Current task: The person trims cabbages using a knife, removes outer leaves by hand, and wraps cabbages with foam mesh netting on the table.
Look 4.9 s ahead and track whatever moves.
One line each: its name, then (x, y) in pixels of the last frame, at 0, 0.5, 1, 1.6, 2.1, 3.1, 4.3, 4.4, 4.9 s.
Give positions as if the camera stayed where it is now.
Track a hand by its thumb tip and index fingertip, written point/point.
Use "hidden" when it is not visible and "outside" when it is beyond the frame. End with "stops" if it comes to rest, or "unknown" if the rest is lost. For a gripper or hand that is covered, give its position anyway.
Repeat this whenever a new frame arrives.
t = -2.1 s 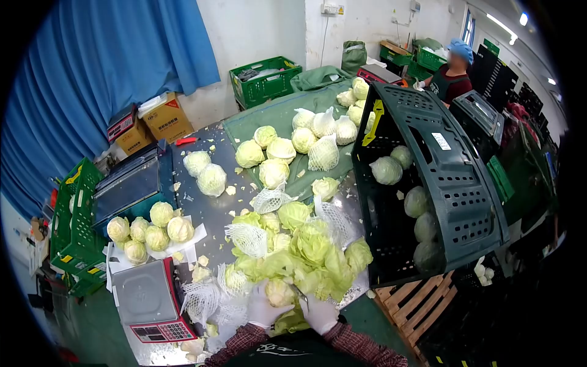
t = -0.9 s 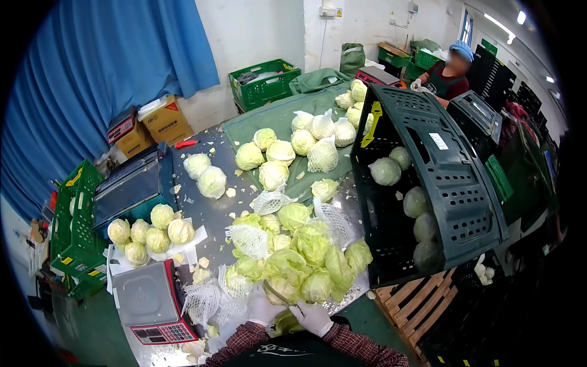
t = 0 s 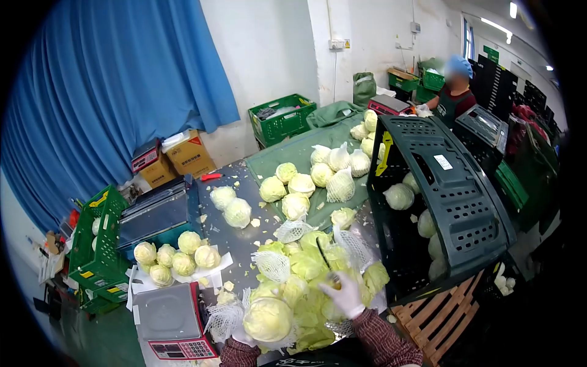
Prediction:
curved knife: (326, 261) (321, 292) (304, 319) (304, 284) (322, 281) (323, 280) (319, 271) (325, 266) (291, 287)
small pale cabbage: (268, 318) (288, 305) (297, 310) (293, 311) (249, 302) (289, 307) (283, 312) (271, 312) (261, 307)
left hand: (250, 336)/(266, 295) (299, 320)/(277, 294) (308, 324)/(286, 302) (307, 324)/(281, 305) (228, 293)/(258, 277) (298, 319)/(275, 296) (294, 326)/(270, 299) (275, 322)/(262, 295) (258, 313)/(259, 296)
right hand: (320, 286)/(328, 277) (317, 317)/(317, 301) (311, 329)/(316, 313) (305, 306)/(315, 287) (312, 292)/(315, 288) (329, 298)/(335, 286) (315, 298)/(322, 283) (322, 287)/(326, 273) (294, 307)/(293, 294)

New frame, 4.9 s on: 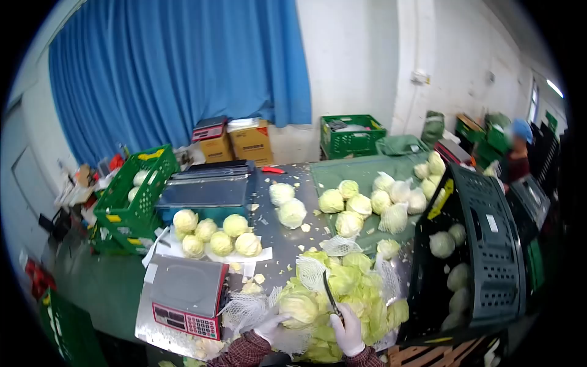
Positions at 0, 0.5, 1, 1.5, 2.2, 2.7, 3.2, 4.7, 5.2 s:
curved knife: (331, 298) (275, 316) (328, 285) (319, 294) (361, 307) hidden hidden (366, 302) (299, 308)
small pale cabbage: (297, 309) (264, 297) (181, 246) (173, 246) (156, 240) stops
large pale green cabbage: (442, 244) (442, 244) (442, 244) (442, 244) (442, 244) (427, 249) (410, 254) (277, 320) (295, 324)
white foam mesh net: hidden hidden hidden hidden hidden hidden (426, 241) (283, 323) (287, 311)
clear plastic wrap: hidden hidden hidden hidden hidden hidden (409, 257) (309, 326) (297, 327)
left hand: (291, 314)/(292, 298) (276, 317)/(259, 285) (194, 254)/(177, 238) (174, 237)/(167, 242) (278, 258)/(278, 241) unknown
right hand: (327, 318)/(330, 306) (287, 327)/(296, 323) (327, 293)/(335, 288) (319, 302)/(326, 296) (358, 319)/(363, 308) unknown

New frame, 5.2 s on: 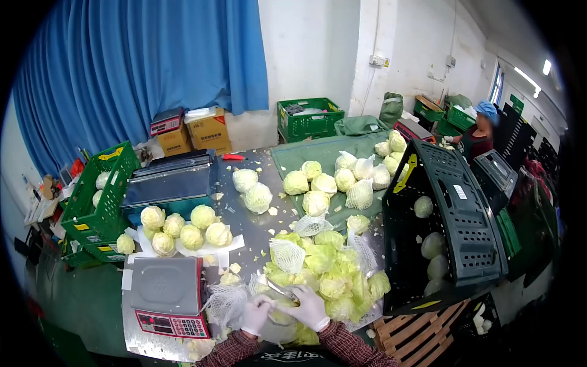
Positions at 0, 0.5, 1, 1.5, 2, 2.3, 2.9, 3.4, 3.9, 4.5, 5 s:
curved knife: (283, 292) (313, 285) (298, 297) (363, 247) (297, 301) (301, 304) (308, 285) (300, 312) (291, 316) (290, 315) (328, 280)
large pale green cabbage: (281, 309) (288, 300) (283, 307) (263, 290) (288, 290) (290, 299) (288, 311) (283, 310) (284, 312) (283, 312) (285, 319)
white foam mesh net: (272, 295) (288, 292) (275, 303) (271, 262) (297, 264) stops
clear plastic wrap: (283, 312) (293, 296) (292, 320) (355, 254) (358, 259) stops
left hand: (269, 305)/(274, 306) (276, 317)/(270, 304) (277, 298)/(288, 295) (236, 288)/(266, 283) (293, 302)/(271, 277) (297, 312)/(277, 285) (296, 325)/(277, 299) (291, 324)/(268, 294) (293, 327)/(268, 299) (290, 329)/(269, 298) (289, 333)/(274, 303)
right hand: (280, 307)/(290, 288) (306, 289)/(304, 287) (294, 331)/(300, 331) (351, 267)/(366, 247) (303, 309)/(306, 299) (308, 312)/(312, 309) (311, 293)/(316, 293) (304, 318)/(310, 316) (301, 321)/(309, 321) (300, 324)/(308, 324) (319, 291)/(323, 292)

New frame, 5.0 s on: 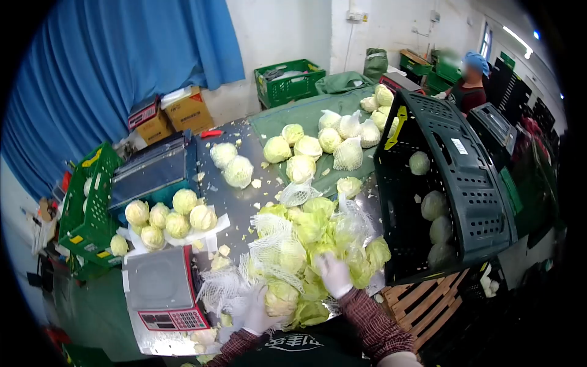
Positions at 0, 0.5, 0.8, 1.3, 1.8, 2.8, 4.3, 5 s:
curved knife: (319, 255) (303, 250) (305, 234) (308, 235) (294, 250) (306, 252) (299, 263) (257, 300)
large pale green cabbage: (281, 299) (260, 289) (245, 276) (237, 277) (271, 283) (283, 289) (241, 279) (255, 274)
left hand: (286, 315)/(265, 285) (262, 309)/(243, 277) (242, 300)/(229, 265) (223, 296)/(227, 265) (274, 307)/(232, 263) (292, 307)/(265, 280) (221, 276)/(241, 262) (233, 286)/(245, 263)
right hand: (311, 268)/(316, 268) (300, 260)/(304, 258) (303, 266)/(311, 250) (309, 263)/(315, 255) (298, 264)/(286, 275) (310, 272)/(318, 254) (292, 284)/(295, 262) (266, 304)/(272, 279)

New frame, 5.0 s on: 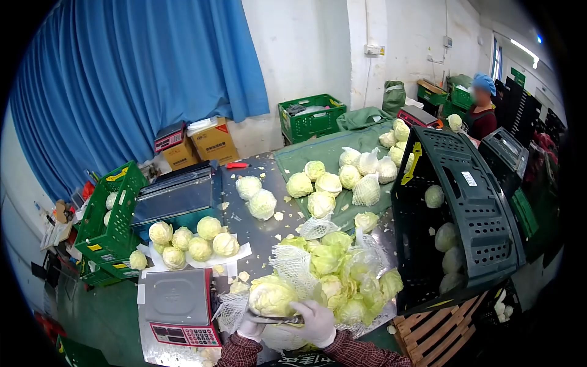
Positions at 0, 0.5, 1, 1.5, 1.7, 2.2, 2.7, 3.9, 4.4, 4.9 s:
curved knife: (273, 319) (327, 253) (265, 300) (330, 279) (321, 282) (326, 294) (303, 311) (336, 258) (308, 294) (287, 284)
large pale green cabbage: (273, 297) (260, 307) (266, 308) (261, 322) (288, 310) (288, 303) (298, 303) (268, 298) (263, 295) (269, 310)
left hand: (252, 306)/(264, 287) (240, 313)/(254, 291) (252, 320)/(261, 294) (242, 307)/(269, 284) (256, 322)/(266, 276) (298, 323)/(273, 291) (307, 320)/(280, 294) (272, 321)/(250, 291) (273, 320)/(242, 285) (253, 302)/(260, 277)
right hand: (282, 324)/(289, 302) (319, 282)/(330, 269) (280, 319)/(290, 306) (315, 310)/(306, 307) (309, 317)/(299, 306) (326, 315)/(330, 302) (310, 327)/(320, 307) (321, 288)/(338, 263) (300, 310)/(301, 288) (297, 305)/(293, 297)

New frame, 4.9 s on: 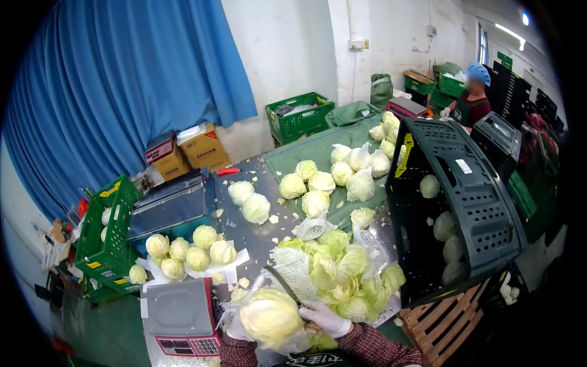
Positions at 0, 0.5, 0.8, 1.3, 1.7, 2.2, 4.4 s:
curved knife: (286, 288) (326, 275) (294, 289) (279, 302) (293, 294) (277, 310) hidden
large pale green cabbage: (271, 317) (256, 305) (180, 301) (153, 305) (150, 307) (187, 295) (285, 165)
left hand: (253, 309)/(259, 284) (231, 303)/(248, 281) (197, 311)/(169, 293) (180, 310)/(147, 299) (180, 308)/(140, 307) (212, 305)/(178, 288) (282, 170)/(274, 164)
right hand: (298, 309)/(294, 301) (310, 312)/(309, 290) (295, 312)/(293, 305) (275, 315)/(275, 310) (290, 311)/(293, 300) (290, 318)/(290, 311) (354, 245)/(356, 241)

